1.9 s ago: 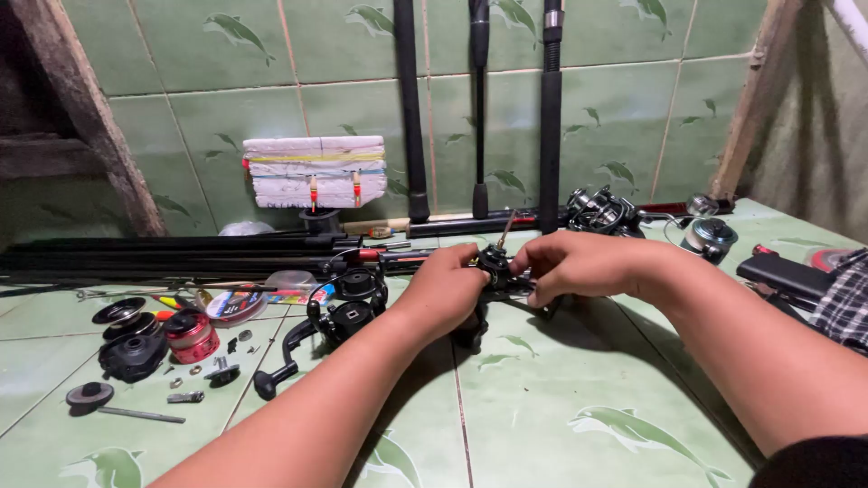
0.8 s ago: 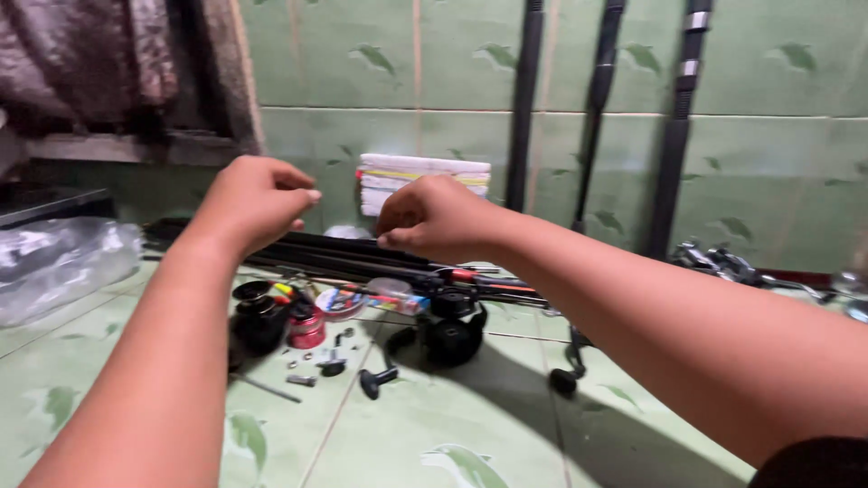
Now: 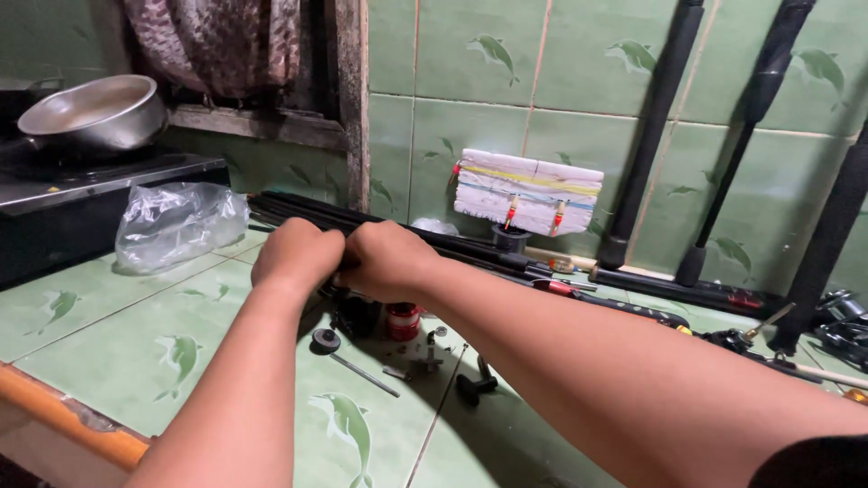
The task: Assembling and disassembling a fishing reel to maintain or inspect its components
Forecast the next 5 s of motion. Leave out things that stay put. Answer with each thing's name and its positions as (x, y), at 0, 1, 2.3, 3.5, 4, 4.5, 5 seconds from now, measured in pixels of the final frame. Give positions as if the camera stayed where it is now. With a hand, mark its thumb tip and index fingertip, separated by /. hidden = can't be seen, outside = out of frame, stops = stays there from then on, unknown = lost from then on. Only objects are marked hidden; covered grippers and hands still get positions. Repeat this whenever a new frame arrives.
black spinning reel body with crank handle: (730, 343) (730, 343) (848, 360) (797, 353) (804, 353) (805, 353) (815, 359)
black and gold reel spool: hidden (642, 231) (753, 304) (800, 346) (796, 410) (809, 327) (820, 296)
left hand: (331, 245)/(319, 254) (643, 229)/(648, 220) (740, 351)/(741, 305) (711, 338)/(719, 307) (709, 336)/(717, 309) (716, 340)/(725, 313) (736, 354)/(736, 323)
right hand: (339, 274)/(355, 276) (695, 232)/(693, 214) (808, 322)/(829, 288) (844, 334)/(844, 283) (816, 417)/(794, 401) (832, 301)/(826, 302) (862, 277)/(866, 262)

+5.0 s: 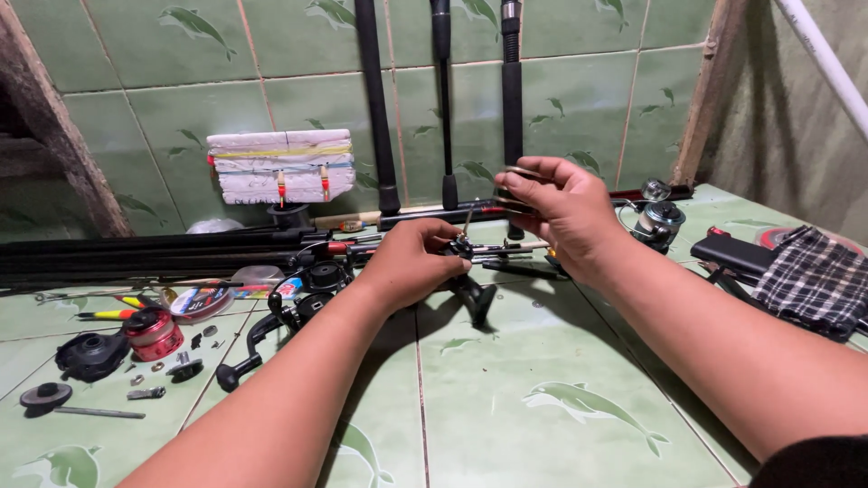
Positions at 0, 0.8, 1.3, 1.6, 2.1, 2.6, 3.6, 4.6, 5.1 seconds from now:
black spinning reel body with crank handle: (454, 264) (460, 276) (460, 275) (461, 275) (460, 278) (454, 289) (454, 288) (449, 297) (458, 220)
black and gold reel spool: (522, 194) (491, 216) (492, 219) (492, 212) (481, 230) (476, 248) (480, 259) (482, 270) (500, 212)
left hand: (460, 268)/(463, 240) (477, 275)/(470, 243) (477, 277)/(469, 245) (478, 276)/(470, 244) (477, 274)/(474, 248) (471, 295)/(446, 235) (469, 310)/(460, 248) (462, 288)/(445, 246) (442, 191)/(460, 200)
right hand: (505, 176)/(519, 161) (493, 190)/(495, 187) (491, 204)/(499, 187) (491, 192)/(495, 177) (477, 213)/(483, 190) (491, 229)/(481, 205) (474, 227)/(515, 265) (492, 256)/(501, 263) (515, 199)/(512, 228)

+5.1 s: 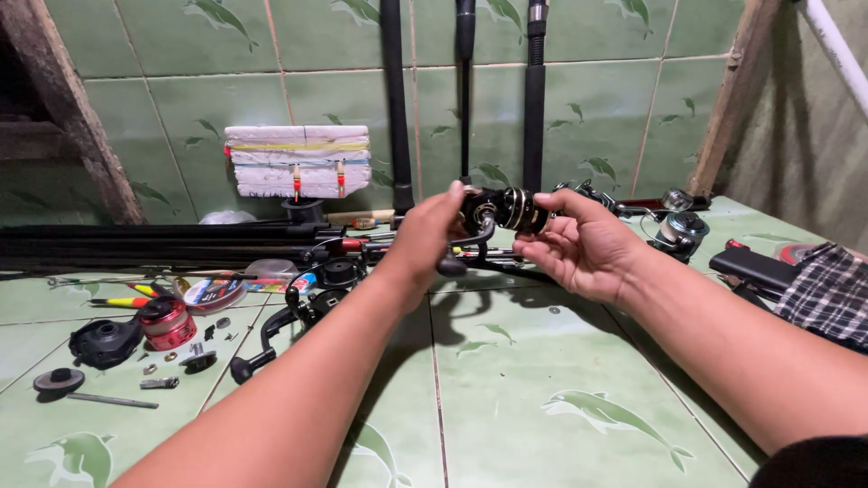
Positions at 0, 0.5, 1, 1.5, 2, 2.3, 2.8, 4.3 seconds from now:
black spinning reel body with crank handle: (479, 217) (455, 208) (439, 201) (443, 207) (449, 201) (442, 199) (443, 200) (463, 211)
black and gold reel spool: (522, 210) (497, 206) (501, 203) (491, 206) (505, 207) (504, 206) (506, 211) (500, 286)
left hand: (465, 185)/(481, 197) (455, 174)/(461, 200) (426, 170)/(432, 199) (438, 177)/(446, 206) (445, 164)/(447, 189) (435, 158)/(442, 188) (442, 161)/(454, 177) (452, 179)/(468, 206)
right hand: (539, 197)/(533, 227) (515, 214)/(510, 211) (502, 233)/(512, 183) (497, 243)/(498, 189) (517, 190)/(504, 223) (520, 193)/(517, 214) (523, 184)/(507, 231) (509, 219)/(510, 204)

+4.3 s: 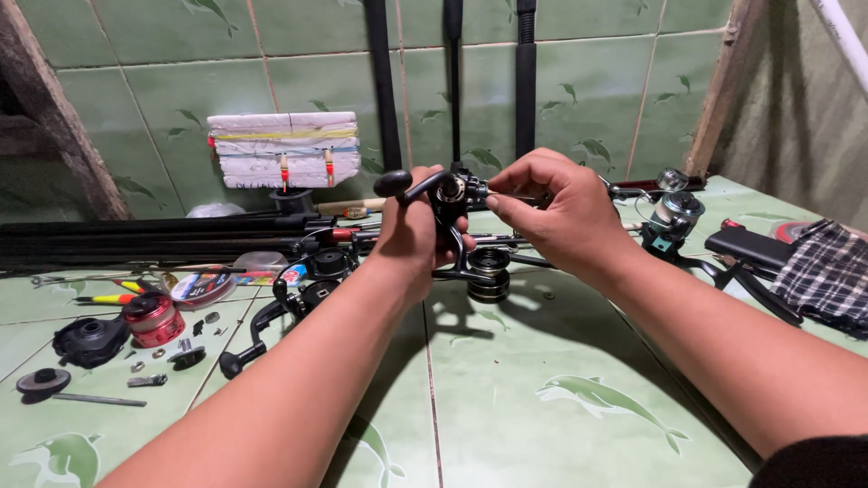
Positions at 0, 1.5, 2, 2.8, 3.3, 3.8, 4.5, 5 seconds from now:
black spinning reel body with crank handle: (449, 198) (451, 192) (451, 191) (432, 188) (425, 186) (431, 186) (437, 188) (442, 186)
black and gold reel spool: (487, 275) (487, 275) (487, 275) (489, 274) (531, 190) (522, 181) (504, 185) (505, 185)
left hand: (436, 165)/(454, 193) (436, 162)/(456, 190) (440, 151)/(457, 185) (417, 157)/(434, 183) (407, 158)/(425, 181) (414, 151)/(429, 176) (418, 157)/(431, 176) (425, 156)/(439, 174)
right hand: (496, 205)/(496, 189) (501, 198)/(504, 187) (498, 199)/(499, 195) (500, 279)/(488, 242) (541, 169)/(526, 180) (544, 156)/(516, 182) (512, 175)/(511, 170) (507, 173)/(511, 177)

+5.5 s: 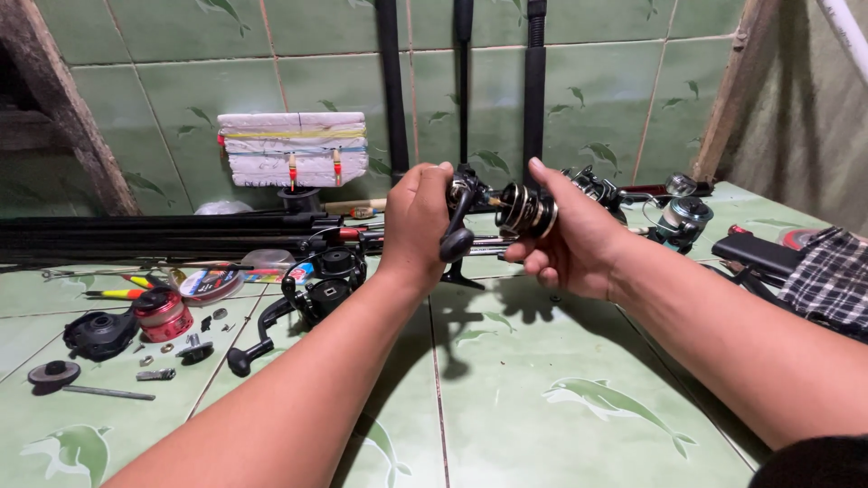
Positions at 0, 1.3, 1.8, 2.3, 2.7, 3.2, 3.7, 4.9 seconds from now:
black spinning reel body with crank handle: (458, 197) (437, 206) (437, 205) (458, 201) (481, 210) (450, 198) (456, 198) (451, 225)
black and gold reel spool: (525, 213) (502, 204) (504, 202) (529, 210) (535, 221) (491, 196) (504, 199) (495, 216)
left hand: (445, 164)/(455, 188) (420, 189)/(440, 203) (414, 179)/(439, 200) (448, 165)/(458, 190) (483, 168)/(490, 190) (440, 163)/(452, 188) (449, 165)/(454, 186) (442, 191)/(484, 186)
right hand: (540, 160)/(511, 228) (505, 200)/(502, 191) (501, 230)/(501, 174) (535, 179)/(512, 249) (530, 181)/(527, 237) (520, 189)/(499, 214) (540, 164)/(508, 238) (506, 191)/(512, 237)

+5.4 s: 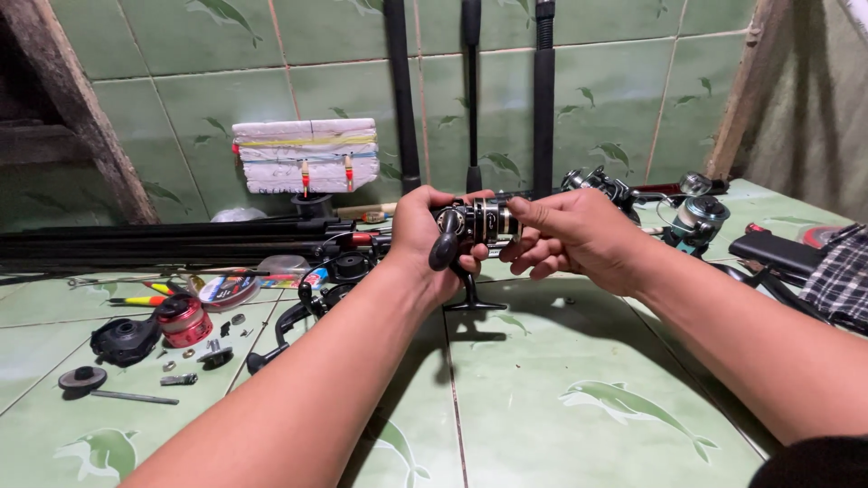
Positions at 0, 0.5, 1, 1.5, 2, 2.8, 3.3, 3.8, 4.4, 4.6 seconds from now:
black spinning reel body with crank handle: (454, 226) (448, 229) (453, 232) (444, 226) (439, 220) (432, 214) (437, 217) (441, 218) (443, 216) (449, 212)
black and gold reel spool: (496, 221) (489, 221) (496, 218) (487, 223) (515, 209) (548, 216) (540, 217) (535, 204) stops
left hand: (449, 196)/(487, 189) (444, 203)/(466, 207) (446, 201)/(455, 222) (440, 196)/(462, 197) (427, 193)/(450, 194) (421, 185)/(444, 187) (425, 189)/(446, 192) (428, 194)/(447, 197) (428, 187)/(448, 191) (434, 182)/(452, 186)
right hand: (511, 203)/(512, 233) (501, 243)/(500, 190) (502, 190)/(513, 224) (497, 210)/(498, 214) (523, 191)/(518, 195) (549, 185)/(530, 197) (553, 186)/(518, 194) (551, 170)/(532, 181) (547, 181)/(531, 195) (552, 179)/(536, 197)

